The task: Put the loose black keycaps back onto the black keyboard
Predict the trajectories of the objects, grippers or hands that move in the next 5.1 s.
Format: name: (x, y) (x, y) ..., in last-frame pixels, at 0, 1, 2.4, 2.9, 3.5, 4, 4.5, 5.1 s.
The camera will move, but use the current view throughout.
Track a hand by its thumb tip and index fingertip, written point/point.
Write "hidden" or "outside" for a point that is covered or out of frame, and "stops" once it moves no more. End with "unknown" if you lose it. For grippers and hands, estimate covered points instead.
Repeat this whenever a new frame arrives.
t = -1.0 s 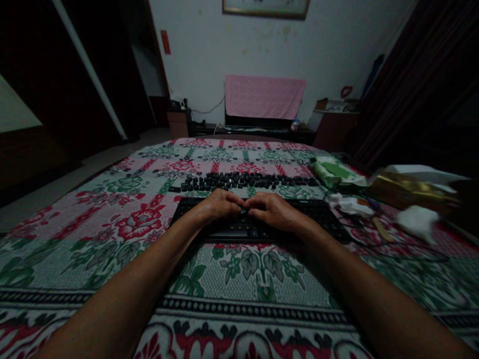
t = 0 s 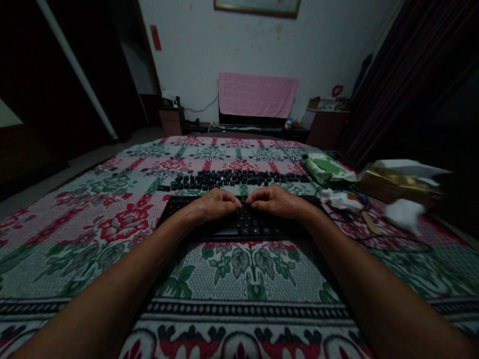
black keycap: (248, 203) (241, 200) (243, 222) (245, 225) (245, 225) (245, 227) hidden hidden
left hand: (237, 209)/(242, 210) (239, 200)/(242, 200) (240, 217)/(239, 220) (245, 222)/(240, 225) (245, 222)/(241, 224) (243, 221)/(240, 223) (240, 217)/(238, 220) (204, 195)/(205, 196)
right hand: (256, 207)/(248, 207) (245, 203)/(242, 208) (249, 219)/(250, 224) (251, 220)/(253, 225) (250, 221)/(251, 224) (250, 222)/(251, 223) (251, 223)/(251, 224) (225, 186)/(220, 182)

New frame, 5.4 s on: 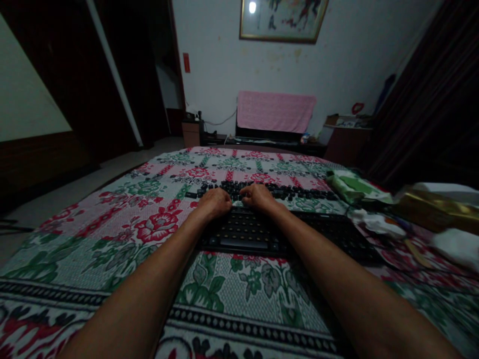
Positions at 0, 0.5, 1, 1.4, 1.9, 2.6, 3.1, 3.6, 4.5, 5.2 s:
black keycap: hidden (243, 198) (265, 229) (267, 235) (268, 237) (269, 235) (268, 236) (266, 236) (268, 238) hidden
left hand: (232, 203)/(231, 205) (231, 204)/(231, 205) (231, 204)/(230, 207) (235, 206)/(234, 206) (266, 235)/(261, 238) (269, 237)/(263, 237) (265, 235)/(262, 237) (266, 235)/(261, 237) (271, 236)/(263, 237) (240, 205)/(239, 206)
right hand: (246, 199)/(240, 193) (247, 199)/(244, 195) (272, 235)/(265, 229) (274, 241)/(268, 234) (276, 243)/(268, 234) (277, 231)/(271, 233) (274, 235)/(270, 237) (273, 235)/(270, 237) (273, 238)/(272, 238) (273, 230)/(270, 235)

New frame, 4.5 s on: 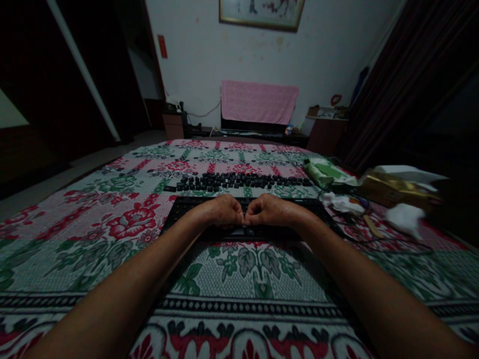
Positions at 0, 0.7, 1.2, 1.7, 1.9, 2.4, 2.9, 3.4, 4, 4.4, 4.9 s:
black keycap: hidden hidden hidden (216, 189) (224, 190) (236, 222) (236, 222) (235, 222) (236, 224) (236, 225) hidden
left hand: (247, 222)/(241, 223) (219, 196)/(219, 196) (216, 188)/(217, 182) (217, 189)/(218, 187) (224, 192)/(224, 191) (238, 220)/(234, 223) (239, 220)/(232, 222) (240, 221)/(234, 223) (239, 222)/(235, 223) stops
right hand: (248, 223)/(249, 224) (248, 217)/(247, 221) (252, 199)/(249, 201) (252, 201)/(249, 202) stops

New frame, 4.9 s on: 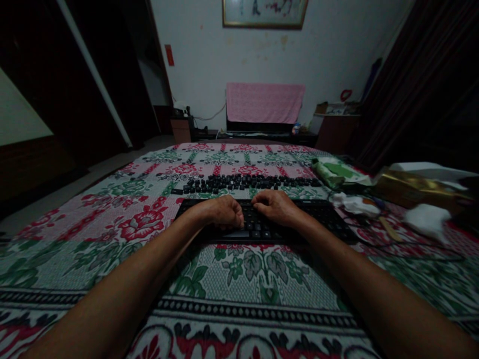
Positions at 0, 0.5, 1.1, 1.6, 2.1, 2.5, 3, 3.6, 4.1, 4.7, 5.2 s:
black keycap: hidden hidden hidden (216, 192) (232, 221) (233, 226) (236, 227) (235, 226) (234, 225) (233, 226) hidden
left hand: (243, 226)/(242, 226) (207, 188)/(210, 187) (216, 191)/(216, 187) (215, 192)/(216, 190) (228, 224)/(232, 219) (230, 230)/(233, 224) (232, 230)/(231, 226) (232, 231)/(235, 224) (234, 225)/(229, 224) stops
right hand: (258, 205)/(254, 205) (259, 202)/(254, 204) (260, 204)/(253, 204) (259, 204)/(253, 204) (258, 204)/(253, 204) (257, 205)/(251, 204) (242, 225)/(234, 229) (241, 225)/(236, 224) (240, 226)/(235, 225) (239, 225)/(237, 227) (239, 223)/(241, 228)

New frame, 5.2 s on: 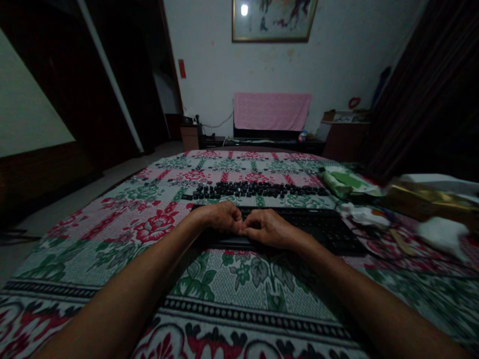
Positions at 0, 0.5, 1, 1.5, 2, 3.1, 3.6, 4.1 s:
black keycap: hidden hidden hidden (217, 195) (226, 205) (233, 230) stops
left hand: (243, 232)/(238, 230) (240, 233)/(239, 231) (213, 195)/(214, 191) (216, 196)/(220, 193) (226, 206)/(226, 202) (230, 236)/(232, 230) stops
right hand: (246, 229)/(248, 234) (249, 204)/(246, 208) (245, 209)/(242, 211) (244, 210)/(242, 211) (249, 206)/(244, 206) (236, 226)/(241, 232) (237, 228)/(239, 233) (235, 230)/(239, 231)

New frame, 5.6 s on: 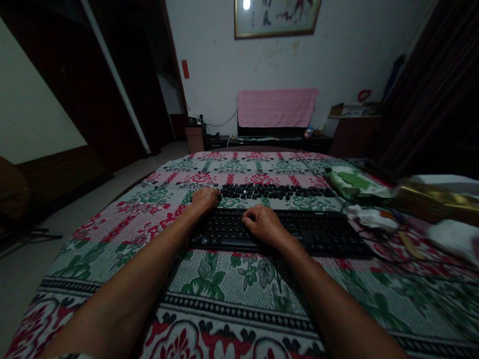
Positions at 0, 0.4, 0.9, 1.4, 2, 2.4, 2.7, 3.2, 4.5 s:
black keycap: hidden (218, 199) (233, 232) (233, 234) (234, 233) (235, 232) (235, 232) (234, 235) hidden
left hand: (218, 199)/(219, 197) (218, 200)/(219, 198) (230, 236)/(234, 232) (229, 239)/(233, 234) (232, 235)/(233, 235) (233, 232)/(231, 235) (233, 232)/(229, 234) (237, 235)/(232, 233) (208, 198)/(210, 193)
right hand: (245, 218)/(245, 221) (245, 219)/(245, 221) (246, 221)/(244, 222) (234, 230)/(239, 232) (235, 232)/(238, 232) (241, 230)/(239, 232) (240, 231)/(239, 233) (236, 232)/(239, 232) (238, 219)/(238, 220)

